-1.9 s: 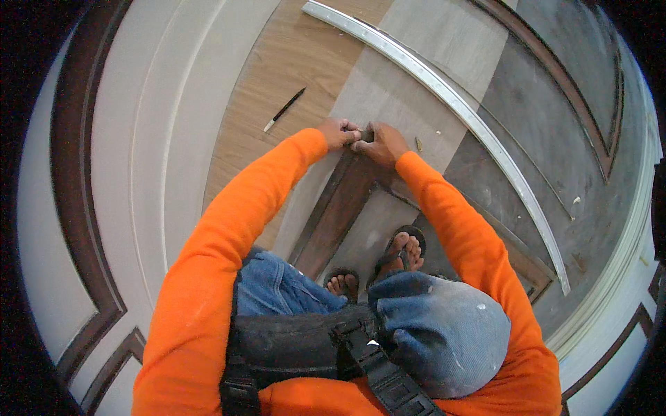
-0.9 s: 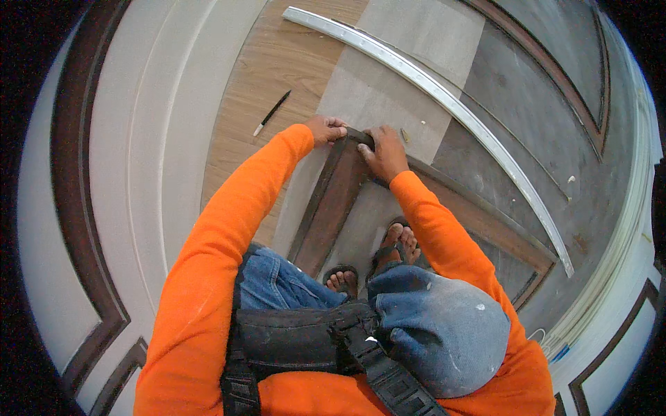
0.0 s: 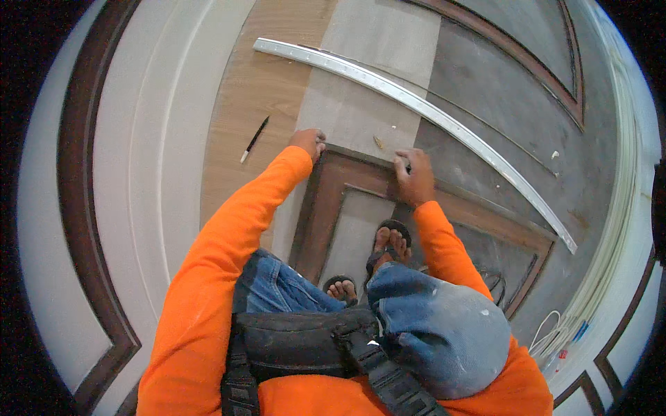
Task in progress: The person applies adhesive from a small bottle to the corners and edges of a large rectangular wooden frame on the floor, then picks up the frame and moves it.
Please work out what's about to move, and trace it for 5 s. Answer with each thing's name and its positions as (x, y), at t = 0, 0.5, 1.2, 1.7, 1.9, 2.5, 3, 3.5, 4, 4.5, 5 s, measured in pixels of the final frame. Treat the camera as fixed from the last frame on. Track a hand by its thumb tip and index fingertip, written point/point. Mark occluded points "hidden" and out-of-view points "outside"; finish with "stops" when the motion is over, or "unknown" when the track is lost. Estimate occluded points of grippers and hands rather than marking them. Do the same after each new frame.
small white glue bottle: hidden hidden outside outside outside outside outside (339, 52) (420, 182) (375, 165) (411, 212)
long aluminium straightedge: (434, 114) (434, 114) (445, 125) (456, 115) stops
small wood chip: (378, 141) (378, 141) (378, 141) (378, 141) (378, 141) (378, 141) (378, 141) (378, 141) (378, 141) (381, 159) (384, 180)
left hand: (323, 145)/(321, 139) (311, 153)/(311, 147) (315, 151)/(310, 140) (303, 149)/(290, 142) (308, 142)/(301, 136) (312, 116)/(307, 107) (322, 118)/(318, 109) (317, 107)/(313, 100) (307, 141)/(308, 136) (327, 145)/(332, 141) (376, 175)/(375, 172)
right hand: (397, 160)/(400, 152) (488, 220)/(492, 215) (534, 176)/(536, 175) (486, 160)/(501, 153) (494, 200)/(501, 194) (394, 81)/(393, 78) outside (389, 75)/(387, 78) (420, 178)/(425, 173) (377, 162)/(382, 151) (395, 179)/(384, 177)

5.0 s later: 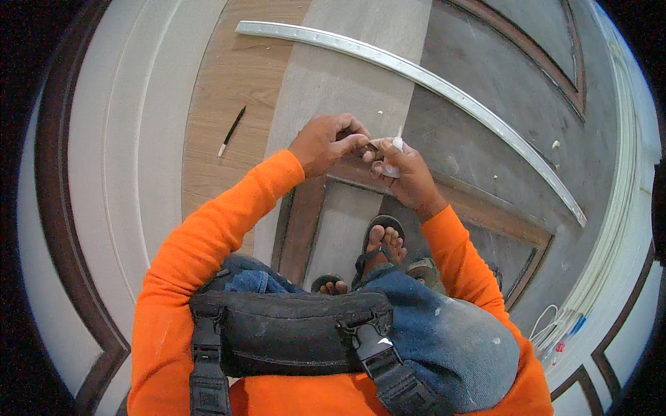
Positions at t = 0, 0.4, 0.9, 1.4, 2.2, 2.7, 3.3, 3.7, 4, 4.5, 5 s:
small white glue bottle: (395, 152) (417, 166) (418, 173) (411, 184) (367, 168) (300, 189) (287, 184) (299, 181) (308, 182) (310, 188) (298, 193)
small wood chip: (371, 146) (362, 157) (353, 166) (351, 178) (354, 160) (315, 178) (316, 185) (322, 182) (329, 178) (321, 178) (320, 174)
left hand: (362, 139)/(361, 137) (359, 161)/(354, 159) (348, 169)/(340, 171) (349, 180)/(349, 186) (348, 163)/(350, 155) (315, 183)/(314, 183) (315, 178)/(313, 182) (320, 178)/(320, 181) (326, 175)/(326, 178) stops
right hand: (383, 144)/(371, 143) (367, 161)/(367, 157) (355, 167)/(360, 165) (355, 176)/(358, 172) (363, 154)/(357, 156) (322, 172)/(325, 175) (319, 171)/(319, 175) (329, 167)/(326, 170) (336, 164)/(332, 167) (330, 174)/(331, 176) (329, 177)/(330, 177)

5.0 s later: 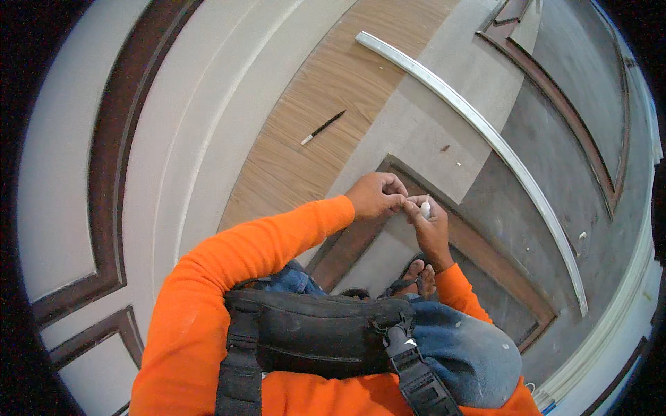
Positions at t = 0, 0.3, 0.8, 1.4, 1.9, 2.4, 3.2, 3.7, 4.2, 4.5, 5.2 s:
small white glue bottle: (426, 209) (430, 208) (431, 209) (445, 207) (462, 207) (472, 194) (469, 195) (472, 191) (477, 189) (493, 190) (438, 183)
small wood chip: (405, 199) (409, 202) (413, 198) (431, 194) (425, 173) (377, 149) (385, 153) (384, 154) (389, 159) hidden hidden
left hand: (406, 201)/(405, 199) (409, 205)/(409, 201) (411, 198)/(408, 196) (432, 187)/(430, 194) (430, 163)/(426, 167) (380, 149)/(375, 149) (385, 151)/(383, 150) (382, 150)/(384, 152) (390, 156)/(386, 151) (387, 140)/(385, 142) (388, 157)/(389, 158)
right hand: (410, 203)/(408, 204) (417, 204)/(412, 205) (415, 203)/(414, 201) (434, 202)/(439, 197) (451, 202)/(454, 201) (467, 190)/(470, 188) (464, 191)/(470, 190) (463, 189)/(468, 187) (467, 185)/(471, 185) (481, 183)/(483, 182) (429, 190)/(437, 183)

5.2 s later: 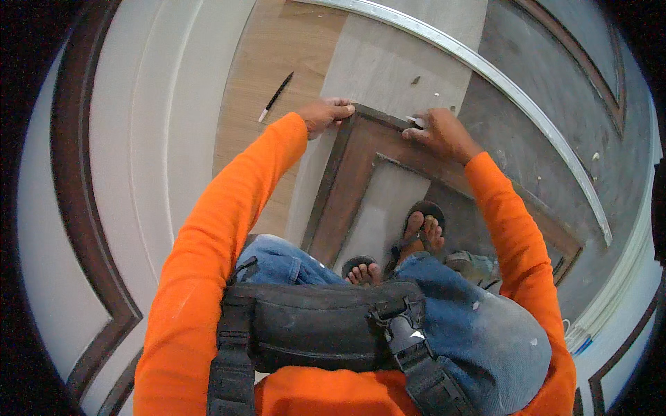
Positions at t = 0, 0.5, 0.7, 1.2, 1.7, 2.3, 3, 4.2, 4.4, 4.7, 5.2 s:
small white glue bottle: (417, 123) (421, 120) (419, 118) (384, 107) (382, 89) (374, 103) (392, 98) (474, 116) stops
left hand: (353, 108)/(357, 109) (362, 107)/(365, 108) (360, 105)/(369, 107) (365, 106)/(368, 110) (368, 111)/(371, 108) (371, 110)/(375, 107) (371, 115)/(372, 110) (339, 108)/(341, 107) (336, 108)/(339, 108) (339, 109)/(343, 104) (336, 104)/(340, 100)
right hand: (409, 133)/(416, 123) (411, 133)/(422, 123) (412, 132)/(423, 126) (379, 121)/(387, 111) (387, 108)/(389, 88) (386, 105)/(385, 95) (402, 101)/(400, 96) (459, 117)/(465, 108) (455, 118)/(465, 104) (459, 135)/(480, 115) (519, 183)/(523, 178)

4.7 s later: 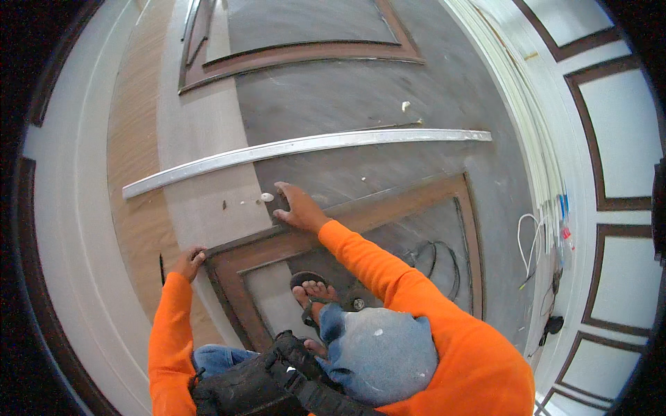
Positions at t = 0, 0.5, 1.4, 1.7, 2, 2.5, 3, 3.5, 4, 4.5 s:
thin wood sliver: hidden hidden (376, 122) (364, 121) (312, 158) (229, 222) (230, 260) (218, 253) (214, 239) (214, 239)
left hand: (201, 257)/(202, 250) (195, 256)/(197, 251) (200, 261)/(199, 258) (201, 261)/(200, 258) (203, 256)/(203, 252) (202, 247)/(200, 239) (225, 265)/(228, 262) (208, 257)/(211, 255) (202, 266)/(193, 255) (202, 267)/(193, 256)
right hand: (275, 211)/(277, 184) (341, 198)/(344, 190) (377, 122)/(377, 118) (361, 117)/(361, 119) (313, 152)/(312, 155) (229, 223)/(236, 223) (230, 261)/(236, 258) (220, 250)/(226, 249) (215, 240)/(223, 234) (213, 241)/(222, 233)

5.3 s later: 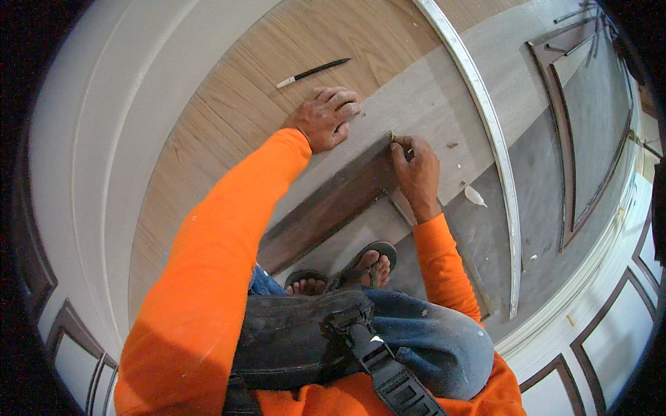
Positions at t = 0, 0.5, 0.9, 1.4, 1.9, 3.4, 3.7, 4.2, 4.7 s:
thin wood sliver: (392, 136) (390, 136) (391, 134) (391, 136) (418, 131) (423, 155) (396, 152) (387, 147) (389, 141)
left hand: (344, 126)/(358, 110) (345, 126)/(357, 110) (344, 126)/(357, 110) (342, 127)/(356, 111) (339, 137)/(360, 118) (338, 143)/(361, 122) (348, 131)/(362, 113) (371, 144)/(384, 130) (376, 141)/(384, 132)
right hand: (394, 147)/(398, 143) (392, 141)/(397, 140) (391, 138)/(398, 140) (395, 142)/(398, 138) (421, 132)/(422, 136) (421, 156)/(423, 157) (399, 156)/(403, 153) (390, 153)/(399, 154) (390, 149)/(401, 143)

